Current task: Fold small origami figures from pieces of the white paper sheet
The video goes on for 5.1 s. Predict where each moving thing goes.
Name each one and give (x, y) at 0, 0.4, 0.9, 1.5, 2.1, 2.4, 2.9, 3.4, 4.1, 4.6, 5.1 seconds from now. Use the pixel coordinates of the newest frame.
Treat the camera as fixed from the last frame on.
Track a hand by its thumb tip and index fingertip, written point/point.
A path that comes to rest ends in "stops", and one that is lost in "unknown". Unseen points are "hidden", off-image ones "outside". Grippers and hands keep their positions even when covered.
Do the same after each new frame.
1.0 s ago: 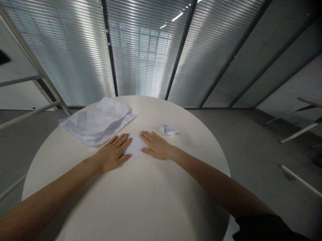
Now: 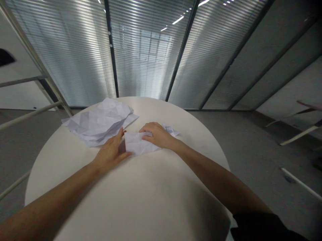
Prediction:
white paper sheet for origami: (139, 143) (143, 145) (144, 143) (144, 142) (140, 148) (140, 147) (142, 146) (143, 147) (141, 148) (141, 150) (140, 147)
left hand: (131, 153)/(124, 128) (138, 164)/(143, 161) (139, 157)/(137, 158) (143, 172)/(147, 160) (130, 188)/(146, 173) (116, 174)/(138, 165) (129, 154)/(134, 146) (138, 156)/(134, 155) (135, 147)/(134, 148) (133, 145)/(137, 140) (136, 155)/(140, 146)
right hand: (142, 137)/(139, 134) (162, 162)/(156, 162) (156, 153)/(161, 156) (152, 165)/(149, 158) (148, 164)/(157, 145) (144, 160)/(155, 143) (145, 163)/(156, 144) (147, 161)/(153, 148) (148, 148)/(146, 135) (151, 148)/(146, 138) (144, 155)/(140, 148)

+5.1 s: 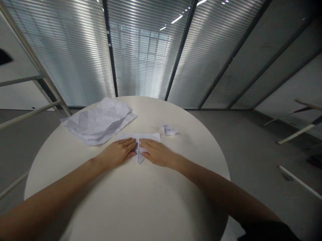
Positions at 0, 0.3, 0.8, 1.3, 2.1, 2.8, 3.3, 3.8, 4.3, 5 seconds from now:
white paper sheet for origami: (138, 145) (138, 146) (141, 149) (141, 150) (141, 143) (142, 147) (143, 144) (145, 140) (146, 144) (147, 140)
left hand: (134, 153)/(138, 144) (132, 163)/(137, 143) (124, 160)/(130, 151) (129, 150)/(133, 138) (129, 140)/(127, 138) (128, 158)/(130, 158) (128, 147)/(131, 139) (132, 153)/(146, 148) (121, 154)/(137, 151) (142, 151)/(140, 145)
right hand: (143, 153)/(139, 146) (146, 163)/(141, 145) (154, 153)/(154, 149) (152, 150)/(146, 135) (152, 137)/(152, 133) (157, 157)/(153, 153) (157, 147)/(154, 140) (154, 154)/(143, 151) (170, 154)/(156, 152) (164, 144)/(159, 143)

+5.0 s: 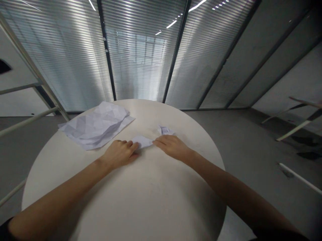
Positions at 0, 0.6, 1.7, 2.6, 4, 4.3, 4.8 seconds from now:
white paper sheet for origami: (142, 142) (135, 134) (139, 145) (139, 153) (140, 153) (140, 152) (138, 137)
left hand: (138, 153)/(136, 148) (135, 136)/(131, 139) (128, 139)/(128, 134) (123, 156)/(127, 156) (131, 152)/(138, 143) (131, 151)/(134, 141) (125, 140)/(127, 141)
right hand: (159, 145)/(154, 144) (134, 144)/(140, 134) (151, 141)/(149, 134) (154, 158)/(149, 153) (150, 149)/(149, 148) (148, 151)/(146, 140) (149, 137)/(147, 139)

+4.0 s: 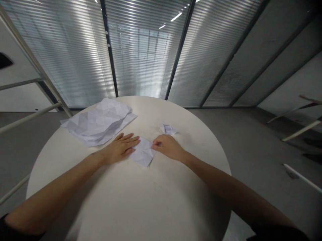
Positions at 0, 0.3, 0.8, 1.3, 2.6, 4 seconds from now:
white paper sheet for origami: (143, 152) (143, 150) (141, 136) (142, 150) (142, 156) (144, 135)
left hand: (134, 150)/(141, 141) (134, 150)/(137, 139) (128, 138)/(130, 139) (132, 150)/(132, 152) (137, 156)/(134, 156) (137, 139)/(128, 131)
right hand: (154, 148)/(153, 147) (151, 149)/(149, 138) (153, 135)/(151, 137) (153, 148)/(152, 150) (145, 155)/(141, 152) (145, 142)/(147, 141)

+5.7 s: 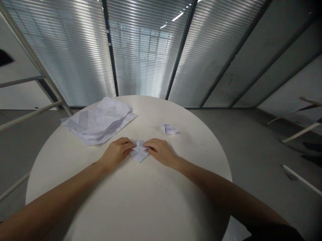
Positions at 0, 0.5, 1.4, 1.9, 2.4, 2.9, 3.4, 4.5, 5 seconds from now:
white paper sheet for origami: (139, 151) (139, 151) (140, 149) (138, 150) (141, 148) (142, 146) (141, 151) (142, 144) (143, 140)
left hand: (133, 148)/(138, 148) (133, 150)/(131, 153) (134, 148)/(138, 139) (135, 147)/(134, 143) (135, 152)/(137, 153) (136, 149)/(139, 142) (135, 149)/(136, 149) (138, 146)/(139, 139) (140, 138)/(138, 136)
right hand: (147, 149)/(142, 148) (145, 150)/(147, 153) (145, 148)/(144, 141) (144, 147)/(145, 145) (148, 149)/(149, 151) (149, 147)/(145, 140) (150, 148)/(145, 148) (140, 145)/(145, 147) (144, 138)/(148, 142)

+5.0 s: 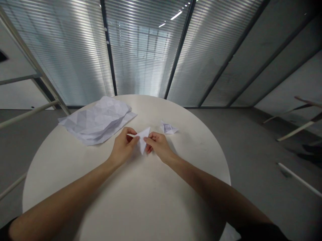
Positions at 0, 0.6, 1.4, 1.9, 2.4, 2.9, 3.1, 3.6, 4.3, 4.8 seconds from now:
white paper sheet for origami: (142, 139) (143, 138) (141, 151) (140, 151) (139, 149) (142, 144) (141, 142) (141, 142) (142, 147) (141, 151)
left hand: (140, 137)/(137, 135) (147, 148)/(140, 141) (135, 148)/(136, 149) (136, 147)/(134, 150) (136, 145)/(134, 144) (138, 144)/(137, 145) (139, 144)/(135, 145) (139, 144)/(139, 139) (138, 148)/(138, 151) (138, 147)/(138, 149)
right hand: (144, 138)/(148, 141) (142, 140)/(148, 140) (144, 148)/(142, 149) (142, 147)/(146, 151) (142, 146)/(146, 146) (141, 145)/(144, 145) (141, 144)/(143, 146) (143, 143)/(144, 139) (146, 147)/(144, 148) (147, 147)/(145, 149)

